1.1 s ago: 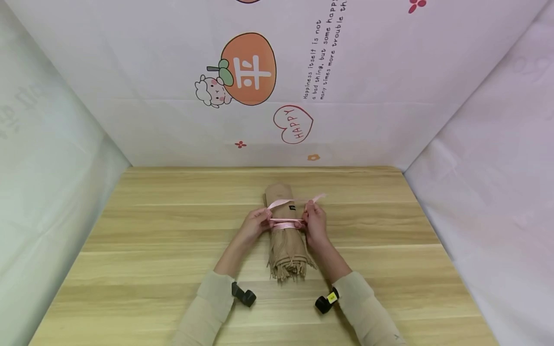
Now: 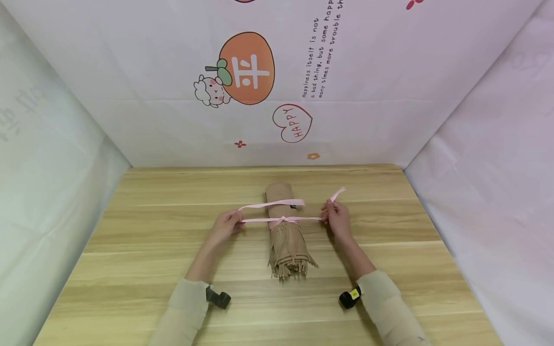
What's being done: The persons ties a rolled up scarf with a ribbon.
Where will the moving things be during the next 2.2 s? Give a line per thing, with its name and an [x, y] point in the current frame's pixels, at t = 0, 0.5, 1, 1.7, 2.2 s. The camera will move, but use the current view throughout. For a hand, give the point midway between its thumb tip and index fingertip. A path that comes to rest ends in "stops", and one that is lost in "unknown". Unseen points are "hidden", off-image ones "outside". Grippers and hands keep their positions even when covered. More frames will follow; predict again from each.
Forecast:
left hand: [247, 219] [238, 219] [220, 206] [171, 212] [216, 208]
right hand: [330, 205] [341, 209] [356, 201] [377, 204] [340, 203]

